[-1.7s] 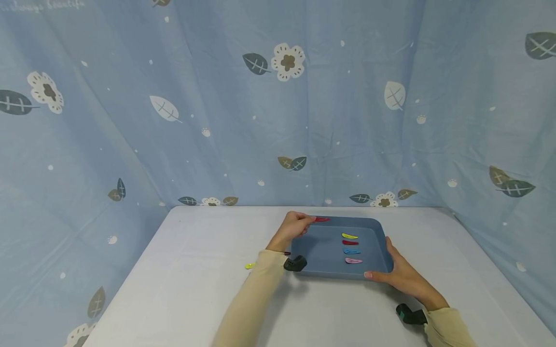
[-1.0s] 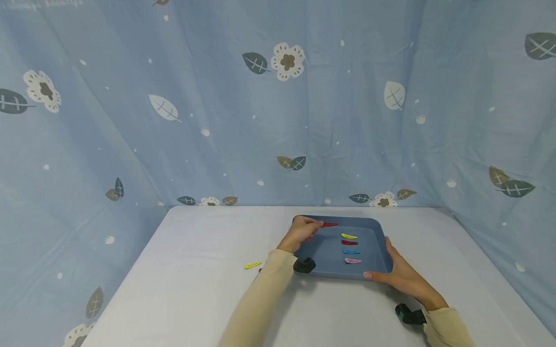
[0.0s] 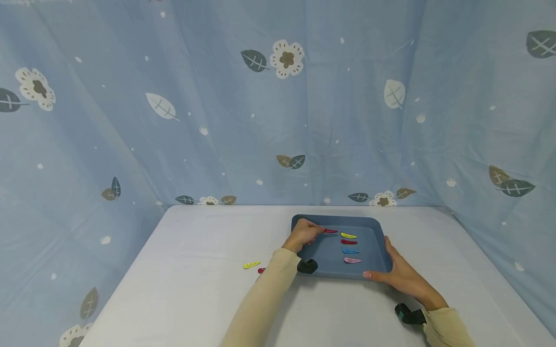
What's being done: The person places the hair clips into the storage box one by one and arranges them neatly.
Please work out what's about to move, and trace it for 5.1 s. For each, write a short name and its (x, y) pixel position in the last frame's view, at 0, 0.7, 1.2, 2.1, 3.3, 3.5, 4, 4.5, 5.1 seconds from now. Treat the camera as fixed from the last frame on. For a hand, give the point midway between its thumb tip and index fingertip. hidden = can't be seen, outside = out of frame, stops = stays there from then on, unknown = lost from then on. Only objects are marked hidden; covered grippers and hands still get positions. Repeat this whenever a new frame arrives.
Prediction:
left hand: (323, 232) (324, 235) (324, 236) (324, 236) (291, 222) (281, 225) (270, 233) (268, 244) (272, 253)

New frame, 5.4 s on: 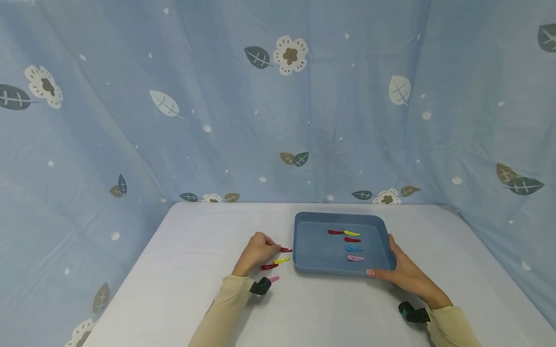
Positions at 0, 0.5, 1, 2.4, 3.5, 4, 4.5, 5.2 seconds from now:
red hair clip: (285, 250) (284, 248) (278, 241) (306, 219) (331, 223) (335, 229) (335, 233) (334, 237)
left hand: (277, 253) (274, 249) (268, 242) (298, 221) (324, 224) (328, 230) (328, 236) (326, 239)

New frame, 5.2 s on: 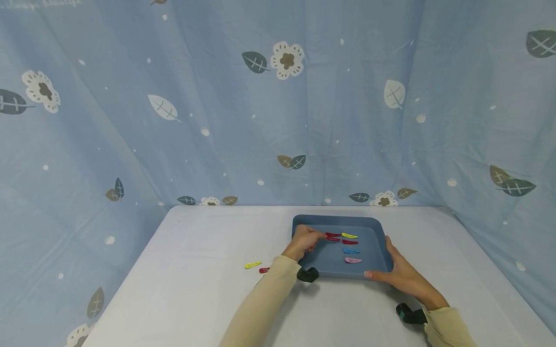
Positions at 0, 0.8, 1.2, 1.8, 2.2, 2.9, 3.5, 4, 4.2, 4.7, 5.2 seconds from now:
left hand: (323, 241) (326, 241) (326, 241) (327, 243) (326, 243) (304, 225) (269, 226) (250, 241) (247, 245) (240, 258) (241, 266)

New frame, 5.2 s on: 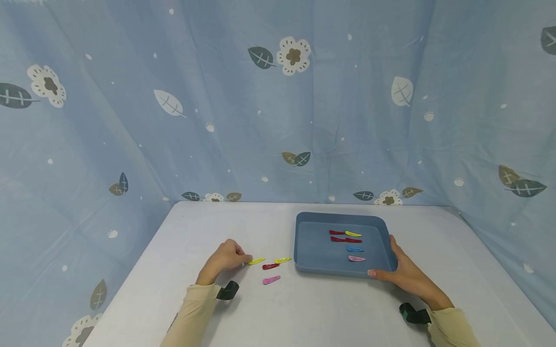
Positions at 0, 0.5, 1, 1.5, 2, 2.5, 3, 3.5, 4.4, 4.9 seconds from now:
yellow hair clip: (256, 261) (257, 260) (256, 257) (258, 254) (266, 246) (280, 240) (292, 236) (305, 232) (326, 234) (335, 238)
left hand: (244, 263) (246, 263) (247, 260) (250, 254) (258, 248) (271, 244) (282, 240) (295, 236) (318, 236) (327, 238)

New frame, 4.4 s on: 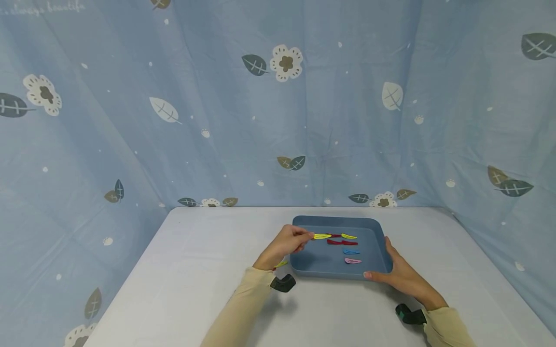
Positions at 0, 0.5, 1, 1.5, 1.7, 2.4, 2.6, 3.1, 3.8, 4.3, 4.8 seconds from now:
yellow hair clip: (321, 236) (331, 240) (332, 242) (335, 246) (334, 247) (335, 250) stops
left hand: (314, 238) (323, 240) (325, 244) (327, 248) (327, 248) (327, 250) (327, 252) (326, 255) (324, 255) (319, 238) (288, 228)

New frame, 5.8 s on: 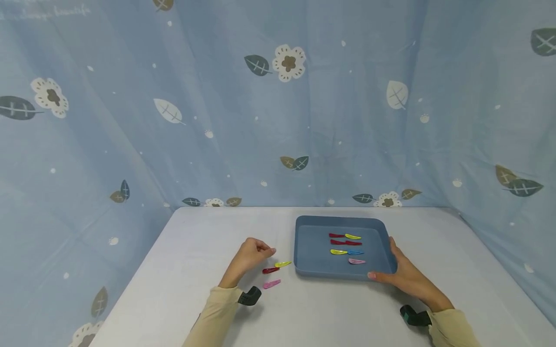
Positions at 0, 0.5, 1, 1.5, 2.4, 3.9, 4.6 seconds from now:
yellow hair clip: (282, 264) (282, 264) (284, 264) (284, 264) (282, 260) (286, 248) (309, 242)
left hand: (272, 256) (272, 265) (274, 268) (274, 268) (273, 263) (276, 253) (299, 246)

